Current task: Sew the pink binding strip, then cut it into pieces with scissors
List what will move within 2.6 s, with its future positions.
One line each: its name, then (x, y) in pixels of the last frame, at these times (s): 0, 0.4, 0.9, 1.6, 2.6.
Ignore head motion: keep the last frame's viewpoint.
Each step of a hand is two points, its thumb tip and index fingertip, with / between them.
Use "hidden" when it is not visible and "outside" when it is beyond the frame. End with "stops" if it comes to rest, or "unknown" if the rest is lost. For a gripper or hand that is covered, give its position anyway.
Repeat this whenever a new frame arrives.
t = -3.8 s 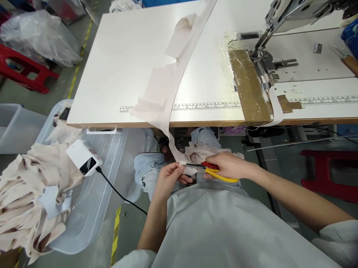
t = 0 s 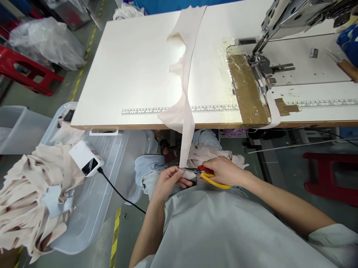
scissors with yellow and red handles: (205, 175) (214, 174) (226, 172) (213, 174) (209, 174)
long pink binding strip with sewn fabric panels: (185, 93) (186, 88) (184, 80) (176, 89) (178, 89)
left hand: (186, 169)/(184, 176) (177, 159)/(170, 151) (159, 154)/(160, 156) (185, 170)/(188, 173) (186, 168)/(186, 174)
right hand: (198, 179)/(212, 174) (203, 177)/(220, 174) (214, 175)/(228, 175) (204, 181)/(217, 176) (200, 181)/(215, 176)

